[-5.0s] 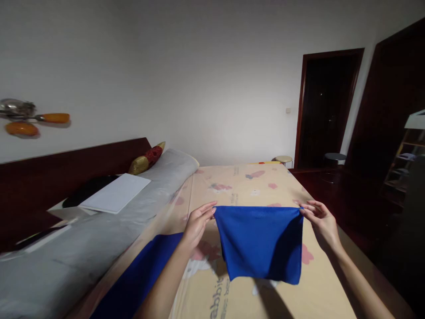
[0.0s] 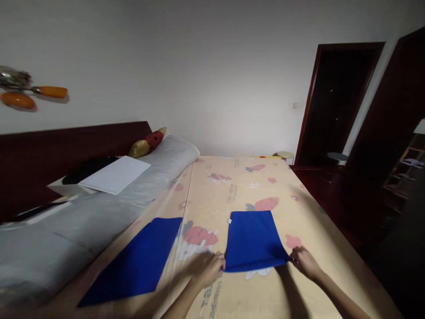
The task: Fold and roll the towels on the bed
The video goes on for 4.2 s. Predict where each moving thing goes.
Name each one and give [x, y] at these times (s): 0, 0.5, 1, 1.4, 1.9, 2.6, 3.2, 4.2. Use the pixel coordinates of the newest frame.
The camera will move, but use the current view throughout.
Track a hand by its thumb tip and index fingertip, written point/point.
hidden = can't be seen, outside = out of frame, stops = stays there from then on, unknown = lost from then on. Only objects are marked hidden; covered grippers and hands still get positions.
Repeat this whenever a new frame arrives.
blue towel: [254, 240] [258, 261] [254, 256] stops
left hand: [221, 270]/[225, 273] [226, 303]/[224, 302] [254, 278]/[255, 261] [237, 279]/[236, 261] [238, 273]/[240, 257] [232, 267]/[234, 252] [238, 228]/[235, 218] [247, 230]/[247, 220]
right hand: [293, 257]/[292, 264] [298, 297]/[300, 301] [257, 278]/[256, 262] [273, 279]/[278, 262] [270, 274]/[274, 258] [272, 267]/[274, 253] [263, 229]/[268, 221] [252, 230]/[253, 222]

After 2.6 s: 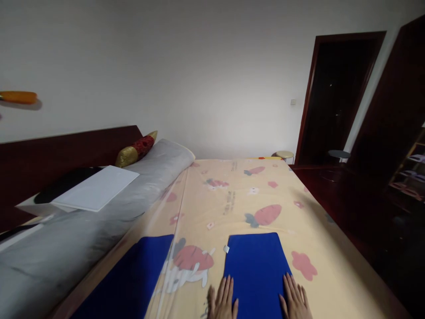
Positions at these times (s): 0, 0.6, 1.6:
left hand: [232, 299]/[233, 280] [238, 245]/[233, 234] [248, 248]/[248, 235]
right hand: [279, 295]/[281, 277] [266, 245]/[272, 234] [254, 248]/[254, 237]

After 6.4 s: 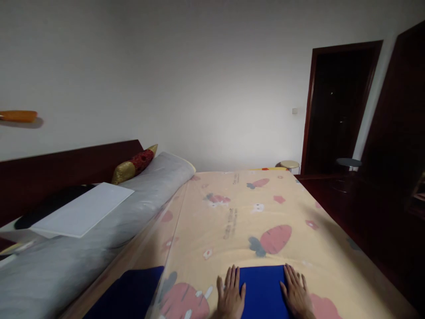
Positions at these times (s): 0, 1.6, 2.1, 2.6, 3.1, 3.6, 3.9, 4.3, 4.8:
blue towel: [264, 300] [264, 300] [264, 300] [270, 318] outside outside outside outside outside

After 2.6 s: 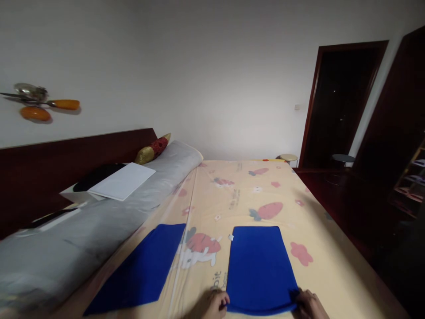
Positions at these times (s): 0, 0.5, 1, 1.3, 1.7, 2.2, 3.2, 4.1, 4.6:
left hand: [221, 309]/[227, 306] [222, 307]/[230, 298] [224, 316]/[231, 312] [221, 311]/[229, 310] [223, 300]/[229, 297] [235, 306]/[242, 296] [232, 310]/[241, 296] [225, 305]/[229, 301] [228, 304]/[239, 299]

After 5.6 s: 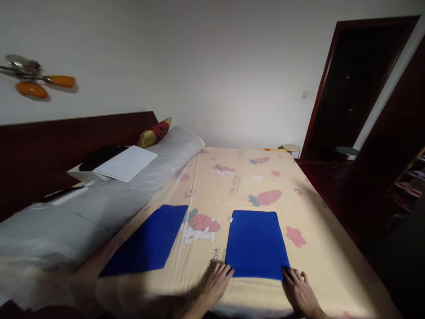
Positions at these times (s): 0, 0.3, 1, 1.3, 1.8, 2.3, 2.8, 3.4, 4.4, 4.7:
left hand: [226, 278]/[235, 271] [223, 273]/[231, 270] [239, 276]/[250, 262] [237, 278]/[243, 260] [248, 271]/[250, 267] [242, 271]/[243, 271] [234, 275]/[240, 259] [239, 266]/[243, 251] [224, 275]/[233, 268] [226, 262]/[231, 258]
right hand: [287, 282]/[280, 268] [289, 277]/[284, 272] [268, 279]/[262, 265] [277, 278]/[272, 262] [261, 274]/[262, 266] [272, 273]/[272, 270] [277, 279]/[275, 262] [266, 268]/[264, 253] [282, 275]/[277, 271] [284, 265]/[279, 258]

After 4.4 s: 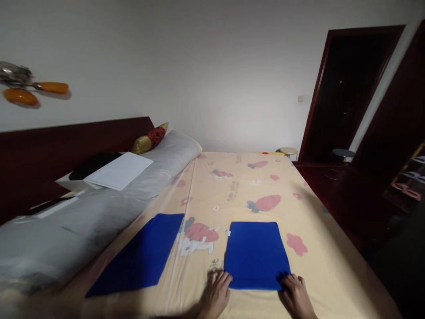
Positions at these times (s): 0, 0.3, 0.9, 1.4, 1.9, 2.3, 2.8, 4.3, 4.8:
left hand: [224, 290]/[233, 281] [225, 276]/[231, 270] [217, 288]/[223, 280] [239, 280]/[243, 264] [237, 269]/[238, 254] [242, 264]/[244, 250] [238, 253]/[239, 242] [245, 240]/[247, 229] unknown
right hand: [284, 288]/[279, 283] [287, 277]/[281, 269] [293, 286]/[294, 286] [269, 280]/[267, 265] [272, 268]/[272, 254] [265, 261]/[265, 250] [268, 252]/[271, 242] [257, 239]/[257, 230] [270, 260]/[269, 251]

